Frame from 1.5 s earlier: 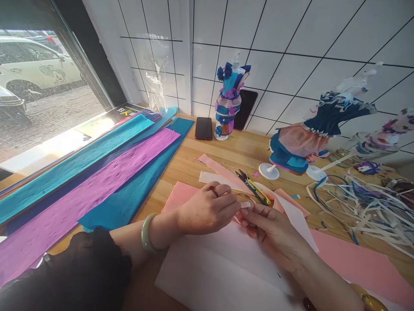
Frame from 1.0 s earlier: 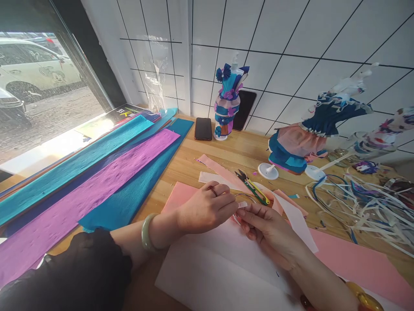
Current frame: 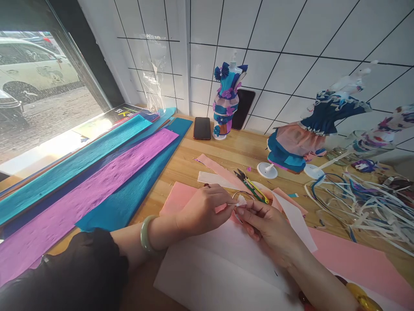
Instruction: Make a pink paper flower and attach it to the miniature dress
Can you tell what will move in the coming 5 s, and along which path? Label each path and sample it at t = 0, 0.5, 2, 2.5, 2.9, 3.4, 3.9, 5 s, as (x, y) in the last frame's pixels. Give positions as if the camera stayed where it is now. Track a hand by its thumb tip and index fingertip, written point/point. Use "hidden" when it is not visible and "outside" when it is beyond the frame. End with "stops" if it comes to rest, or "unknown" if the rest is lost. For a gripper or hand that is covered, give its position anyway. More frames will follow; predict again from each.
left hand: (231, 206)/(238, 209) (234, 207)/(239, 211) (237, 206)/(243, 210) (237, 207)/(240, 208) (237, 208)/(240, 207) (233, 210)/(242, 212) (238, 208)/(245, 201) (235, 206)/(239, 197)
right hand: (238, 206)/(237, 212) (240, 205)/(239, 209) (240, 207)/(242, 213) (240, 202)/(240, 202) (250, 196)/(247, 191) (246, 199)/(239, 196) (245, 204)/(242, 193) (244, 211)/(238, 200)

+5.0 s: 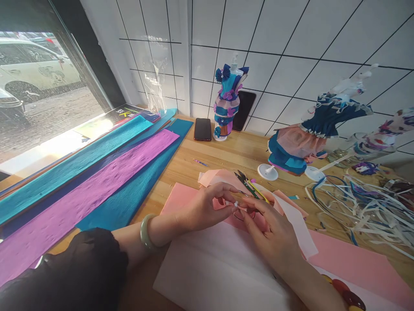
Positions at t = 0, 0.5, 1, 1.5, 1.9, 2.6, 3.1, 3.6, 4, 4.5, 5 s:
left hand: (235, 208)/(239, 199) (235, 208)/(243, 196) (233, 210)/(244, 198) (235, 206)/(242, 200) (235, 204)/(240, 205) (235, 198)/(236, 198) (238, 206)/(244, 205) (238, 207)/(245, 209) (238, 206)/(243, 207) (241, 213)/(243, 201) (243, 215)/(250, 203)
right hand: (244, 213)/(239, 202) (242, 212)/(235, 204) (243, 212)/(240, 215) (244, 214)/(238, 213) (245, 214)/(238, 213) (245, 212)/(243, 214) (245, 215)/(234, 210) (245, 218)/(234, 212) (244, 217)/(235, 212) (245, 216)/(238, 213) (244, 210)/(241, 212)

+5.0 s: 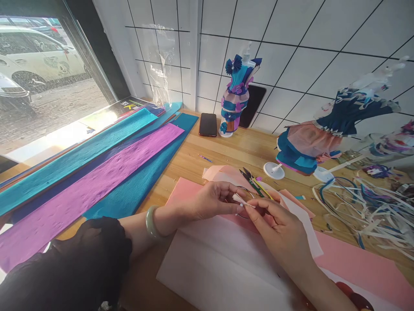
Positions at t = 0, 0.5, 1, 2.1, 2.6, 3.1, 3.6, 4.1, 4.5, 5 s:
small folded pink paper piece: (239, 200) (239, 200) (240, 197) (238, 199) (239, 199) (239, 203) (241, 210) (240, 213) (244, 213) (241, 200)
left hand: (250, 212)/(256, 201) (249, 208)/(253, 201) (250, 207)/(246, 205) (250, 209)/(243, 209) (251, 211)/(250, 212) (249, 214)/(251, 214) (246, 218)/(247, 215) (249, 229)/(249, 210) (236, 212)/(246, 214) (235, 203)/(244, 202)

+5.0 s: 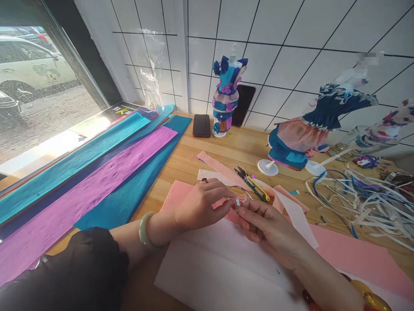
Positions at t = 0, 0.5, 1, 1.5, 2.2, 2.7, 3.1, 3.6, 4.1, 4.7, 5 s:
small folded pink paper piece: (235, 200) (233, 196) (231, 195) (237, 191) (231, 189) (236, 190) (237, 192) (237, 194) (236, 197) (230, 193) (229, 190)
yellow and black thread snips: (253, 185) (253, 185) (253, 185) (253, 185) (253, 185) (253, 185) (253, 185) (253, 185) (248, 181) (275, 184) (263, 199)
left hand: (229, 202)/(238, 201) (226, 197)/(233, 198) (229, 197)/(236, 196) (237, 196)/(242, 195) (235, 192)/(238, 194) (236, 192)/(239, 197) (236, 194)/(243, 195) (235, 194)/(237, 198) (233, 191)/(236, 195) (228, 183)/(234, 192) (227, 182)/(231, 189)
right hand: (238, 206)/(242, 221) (243, 205)/(237, 207) (241, 202)/(242, 215) (236, 205)/(240, 220) (240, 200)/(239, 193) (237, 205)/(237, 215) (237, 208)/(241, 224) (240, 206)/(236, 208) (264, 198)/(254, 191) (280, 189)/(276, 184) (281, 203)/(272, 205)

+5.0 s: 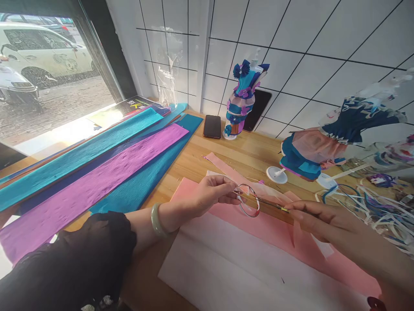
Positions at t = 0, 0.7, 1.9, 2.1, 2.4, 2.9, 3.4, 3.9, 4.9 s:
small folded pink paper piece: (239, 193) (242, 199) (240, 187) (244, 198) (243, 205) (241, 207) (241, 208) (243, 211) (247, 210)
yellow and black thread snips: (275, 205) (265, 210) (270, 202) (270, 201) (258, 191) stops
left hand: (238, 185)/(240, 192) (244, 193)/(250, 201) (236, 181)/(237, 187) (244, 191)/(244, 199) (248, 199)/(253, 210) (247, 200)/(249, 214) (248, 198)/(250, 211) (247, 196)/(255, 216) (246, 194)/(254, 214)
right hand: (291, 211)/(280, 213) (270, 213)/(261, 213) unknown

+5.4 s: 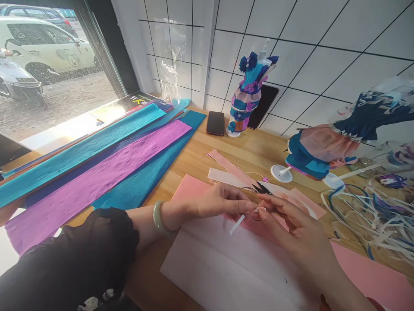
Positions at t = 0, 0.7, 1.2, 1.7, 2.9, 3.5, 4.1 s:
thin roll of double-sided tape: (250, 204) (251, 204) (252, 204) (252, 205) (277, 178) (253, 161) (253, 161)
small folded pink paper piece: (258, 209) (256, 209) (257, 208) (258, 206) (223, 160) (241, 172) (250, 201)
left hand: (257, 209)/(260, 217) (254, 211)/(258, 215) (257, 210)/(256, 213) (257, 207)/(255, 210) (227, 162)/(225, 172) (237, 174)/(238, 186) (252, 198)/(247, 211)
right hand: (261, 211)/(256, 197) (262, 210)/(256, 198) (264, 211)/(256, 199) (263, 208)/(258, 198) (273, 195)/(272, 199) (248, 176)/(244, 167) (259, 196)/(252, 189)

